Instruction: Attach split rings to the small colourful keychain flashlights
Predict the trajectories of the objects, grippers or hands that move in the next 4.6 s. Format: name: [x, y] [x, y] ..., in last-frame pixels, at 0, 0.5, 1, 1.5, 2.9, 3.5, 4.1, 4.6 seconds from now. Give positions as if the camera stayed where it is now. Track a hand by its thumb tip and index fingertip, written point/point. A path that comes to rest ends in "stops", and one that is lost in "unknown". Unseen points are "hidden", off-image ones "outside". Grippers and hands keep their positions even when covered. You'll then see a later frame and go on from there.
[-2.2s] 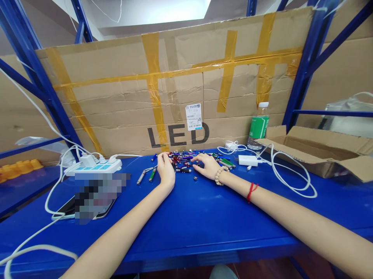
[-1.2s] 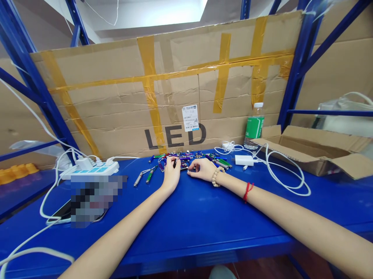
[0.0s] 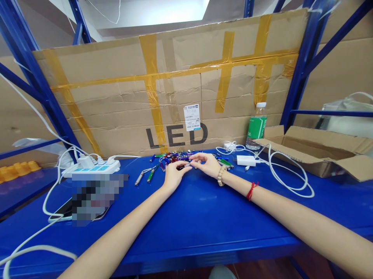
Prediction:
left hand: [191, 167]/[191, 165] [190, 163]/[193, 164] [192, 168]/[195, 167] [191, 168]/[195, 166] [190, 166]/[195, 163] [189, 164]/[193, 160] [190, 165]/[195, 164] [192, 170]/[194, 172]
right hand: [190, 163]/[190, 160] [190, 163]/[189, 160] [192, 166]/[191, 164] [193, 169]/[193, 168] [189, 163]/[194, 167] [189, 161]/[194, 164] [191, 165]/[193, 164] [190, 168]/[197, 169]

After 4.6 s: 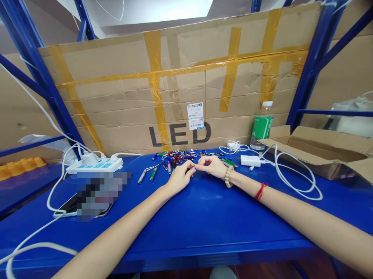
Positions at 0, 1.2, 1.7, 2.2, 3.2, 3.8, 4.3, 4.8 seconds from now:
left hand: [195, 169]/[197, 171] [194, 166]/[196, 163] [193, 163]/[194, 162] [193, 163]/[194, 163] [193, 164]/[196, 163] [190, 162]/[194, 166] [193, 164]/[195, 165] [194, 165]/[195, 167]
right hand: [194, 168]/[200, 169] [192, 161]/[192, 160] [192, 160]/[190, 159] [193, 161]/[192, 161] [193, 161]/[193, 161] [193, 164]/[190, 160] [194, 166]/[193, 163] [196, 166]/[192, 164]

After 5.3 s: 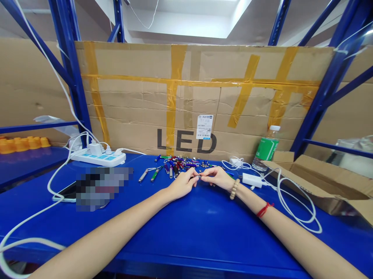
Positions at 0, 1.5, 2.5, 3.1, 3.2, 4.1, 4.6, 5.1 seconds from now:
left hand: [198, 177]/[199, 180] [195, 172]/[198, 171] [197, 173]/[200, 173] [197, 176]/[197, 179] [197, 177]/[198, 179] [196, 177]/[198, 177] [196, 175]/[200, 172] [195, 173]/[199, 171]
right hand: [200, 179]/[199, 178] [196, 171]/[199, 174] [199, 174]/[198, 173] [199, 177]/[200, 177] [199, 177]/[200, 178] [197, 176]/[199, 178] [197, 172]/[201, 177] [197, 170]/[198, 169]

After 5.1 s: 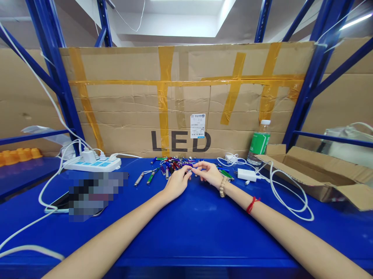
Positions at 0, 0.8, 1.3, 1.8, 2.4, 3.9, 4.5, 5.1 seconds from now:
left hand: [190, 172]/[194, 170] [193, 176]/[194, 180] [193, 178]/[196, 179] [193, 178]/[194, 177] [190, 177]/[193, 176] [180, 165]/[183, 163] [178, 164]/[179, 165] [180, 165]/[181, 165]
right hand: [191, 170]/[193, 169] [195, 177]/[194, 176] [195, 177]/[197, 177] [192, 175]/[197, 178] [189, 178]/[199, 181] [194, 169]/[190, 168] [194, 172]/[189, 165] [184, 170]/[182, 164]

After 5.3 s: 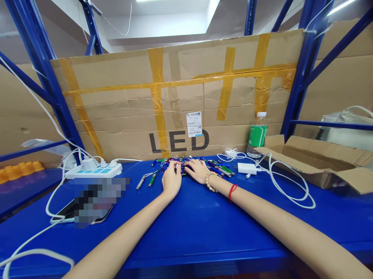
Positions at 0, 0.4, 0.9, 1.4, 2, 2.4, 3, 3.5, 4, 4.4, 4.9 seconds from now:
right hand: [185, 167]/[183, 166] [184, 169]/[183, 162] [183, 170]/[182, 162] [183, 170]/[181, 166] [184, 171]/[182, 166] [183, 171]/[182, 166] [189, 163]/[189, 163] [191, 160]/[189, 158] [188, 160]/[189, 160] [185, 162]/[192, 163] [186, 163]/[187, 162]

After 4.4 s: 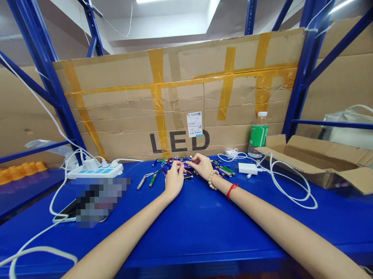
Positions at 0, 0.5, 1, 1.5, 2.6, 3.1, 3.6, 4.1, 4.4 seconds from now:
colourful keychain flashlight: hidden [182, 165] [182, 166] [181, 169] [179, 168] [182, 170] stops
small silver ring fitting: [186, 162] [187, 162] [188, 159] [186, 160] [183, 165] [188, 167] [190, 172] [187, 169] [187, 165]
left hand: [183, 165]/[184, 166] [184, 166]/[186, 166] [184, 166]/[185, 166] [186, 170]/[187, 165] [182, 167]/[185, 164] [187, 168]/[190, 168] [189, 172]/[193, 174] [188, 172]/[193, 173] [188, 170]/[194, 169]
right hand: [186, 162]/[192, 163] [186, 163]/[187, 162] [189, 160]/[188, 158] [188, 160]/[185, 160] [182, 165]/[182, 165] [188, 167]/[188, 168] [189, 173]/[191, 173] [186, 168]/[195, 173] [184, 161]/[188, 172]

